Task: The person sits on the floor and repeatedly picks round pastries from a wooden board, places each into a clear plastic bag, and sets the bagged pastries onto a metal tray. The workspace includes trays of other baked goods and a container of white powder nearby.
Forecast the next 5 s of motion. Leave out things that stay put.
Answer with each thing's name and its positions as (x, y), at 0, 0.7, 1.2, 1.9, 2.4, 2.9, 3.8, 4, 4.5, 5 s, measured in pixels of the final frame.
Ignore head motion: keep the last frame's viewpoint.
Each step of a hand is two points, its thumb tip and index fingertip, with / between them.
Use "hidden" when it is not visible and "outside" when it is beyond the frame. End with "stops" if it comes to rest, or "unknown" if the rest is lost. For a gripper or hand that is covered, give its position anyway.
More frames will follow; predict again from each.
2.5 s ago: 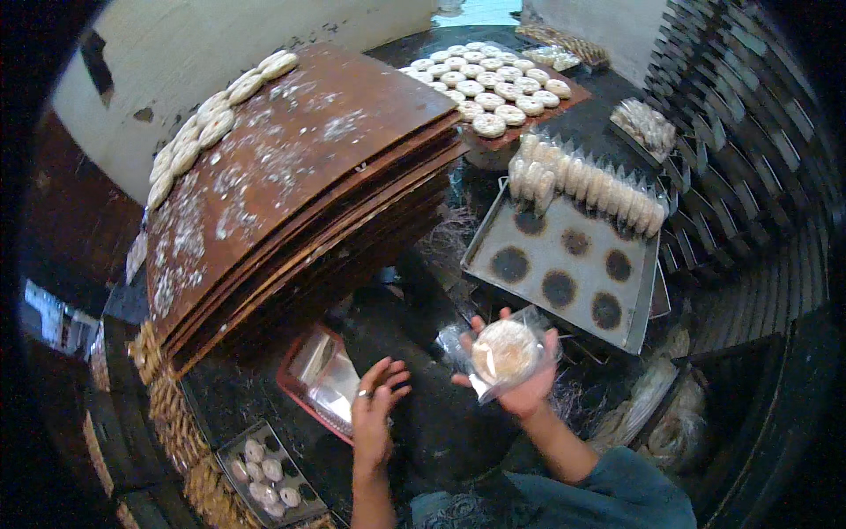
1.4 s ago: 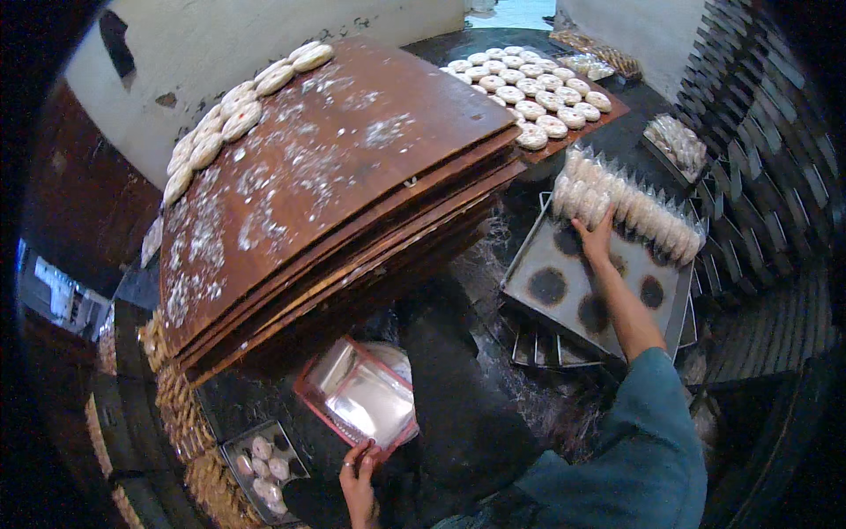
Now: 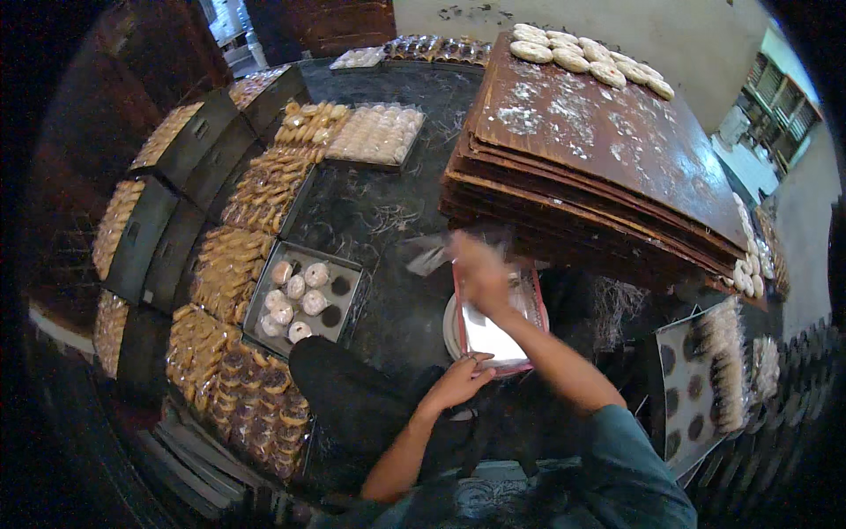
powdered doughnut: (608, 75) (608, 75) (608, 75) (609, 74) (530, 194) (389, 295) (381, 278) (385, 273) (395, 281) (364, 315)
clear plastic bag: (431, 254) (539, 363) (502, 291) (427, 264) (409, 286) (375, 303) (365, 280) (376, 279) (383, 293) (366, 340)
left hand: (496, 372)/(492, 358) (461, 335)/(490, 266) (409, 290)/(436, 268) (382, 287)/(413, 274) (381, 302)/(411, 281) (342, 320)/(362, 295) (346, 293)/(379, 264) (354, 291)/(383, 261) (375, 291)/(397, 267) (337, 321)/(368, 295)
right hand: (470, 269)/(456, 248) (485, 392)/(470, 359) (529, 352)/(510, 324) (601, 82)/(641, 71) (558, 225)/(547, 136) (411, 317)/(397, 245) (469, 291)/(464, 273) (452, 369)/(445, 355) (414, 363)/(413, 352) (440, 312)/(434, 283)

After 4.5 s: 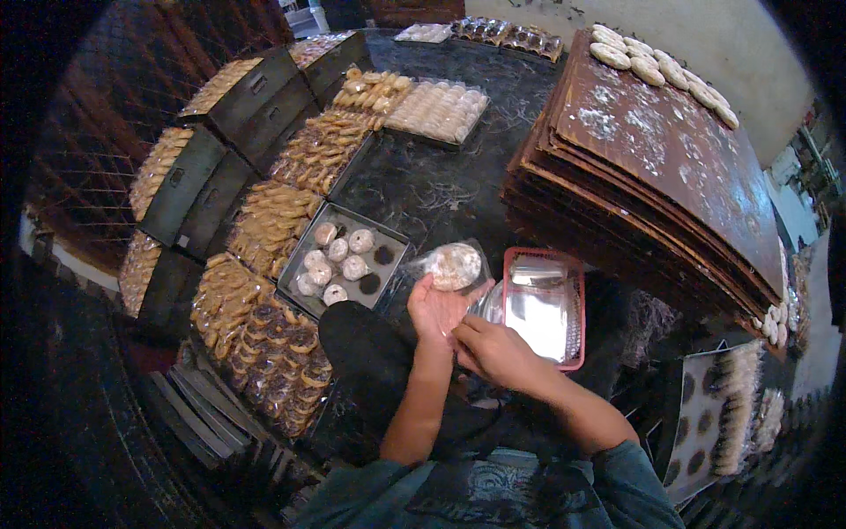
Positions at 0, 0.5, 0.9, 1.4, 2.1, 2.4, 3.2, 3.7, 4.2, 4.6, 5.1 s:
powdered doughnut: (453, 266) (420, 295) (581, 356) (596, 407) (605, 375) (598, 381) (703, 438) (724, 395) (728, 389) stops
clear plastic bag: (448, 278) (425, 317) (573, 339) (606, 389) (604, 375) (596, 381) (701, 441) (724, 395) (728, 389) stops
left hand: (429, 273)/(455, 252) (388, 297)/(423, 276) (520, 310)/(533, 301) (596, 361)/(599, 347) (582, 360)/(571, 362) (570, 360)/(558, 368) (614, 331)/(609, 323) (547, 339)/(544, 336) (514, 359)/(515, 354) (496, 360)/(498, 352) (509, 369)/(512, 358)
right hand: (459, 351)/(460, 340) (491, 304)/(491, 275) (617, 336)/(615, 332) (631, 395)/(633, 389) (619, 397)/(614, 403) (627, 399)/(627, 393) (714, 459)/(721, 427) (732, 397)/(730, 400) (615, 328)/(617, 314) (523, 319)/(527, 300) (522, 253)/(510, 244)

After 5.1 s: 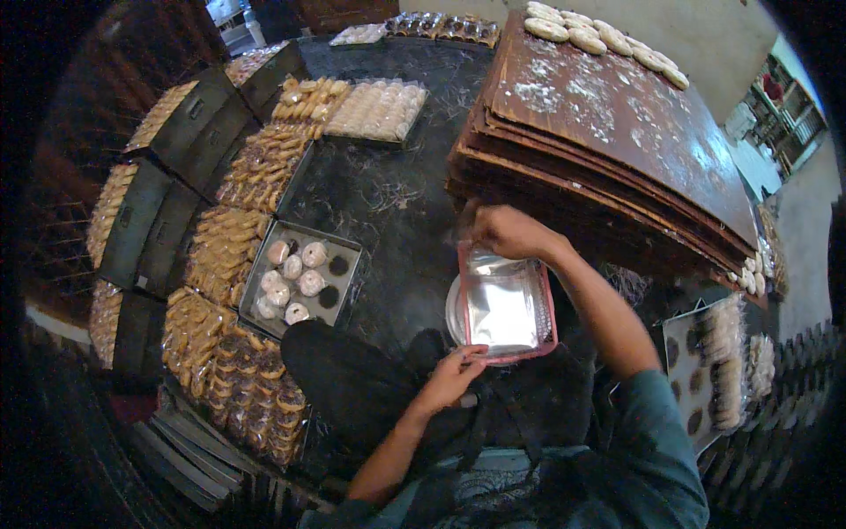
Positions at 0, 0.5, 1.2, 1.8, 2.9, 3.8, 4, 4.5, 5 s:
powdered doughnut: (587, 42) (587, 42) (587, 42) (596, 49) (403, 243) (377, 240) (380, 241) (379, 249) (371, 278)
clear plastic bag: (465, 225) (434, 337) (525, 350) (424, 263) (394, 264) (377, 249) (383, 250) (383, 265) (382, 302)
left hand: (483, 364)/(485, 351) (375, 270)/(419, 254) (494, 364)/(504, 284) (395, 257)/(422, 244) (335, 283)/(366, 255) (330, 261)/(372, 223) (326, 263)/(370, 221) (349, 265)/(374, 234) (324, 279)/(368, 256)
right hand: (479, 242)/(466, 233) (482, 363)/(451, 351) (501, 378)/(503, 316) (592, 63)/(616, 42) (416, 265)/(420, 188) (462, 280)/(444, 231) (474, 360)/(457, 350) (419, 341)/(411, 327) (474, 302)/(466, 289)

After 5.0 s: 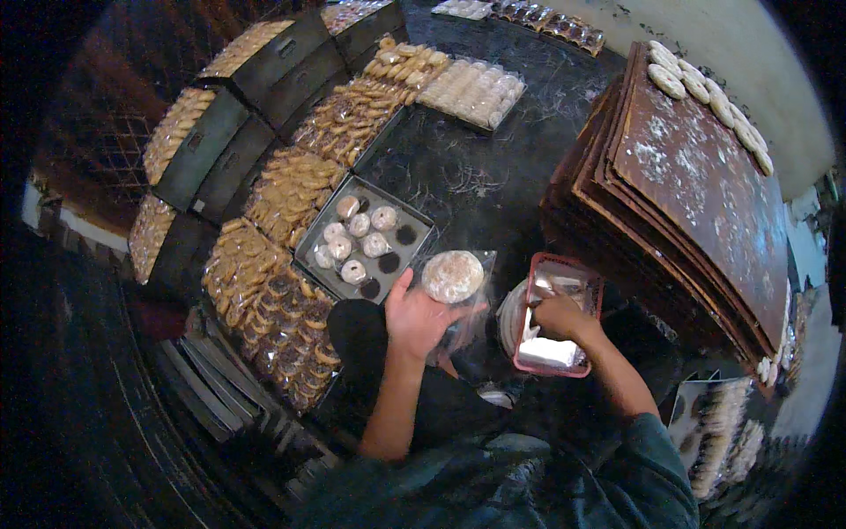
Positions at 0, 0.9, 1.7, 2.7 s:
powdered doughnut: (452, 276) (646, 416) (653, 387) (686, 426)
clear plastic bag: (457, 302) (614, 398) (621, 377) (649, 412)
left hand: (409, 269)/(453, 256) (606, 369)/(607, 354) (593, 377)/(585, 364) (630, 396)/(631, 392)
right hand: (530, 315)/(526, 302) (639, 411)/(639, 407) (621, 406)/(620, 403) (661, 443)/(661, 409)

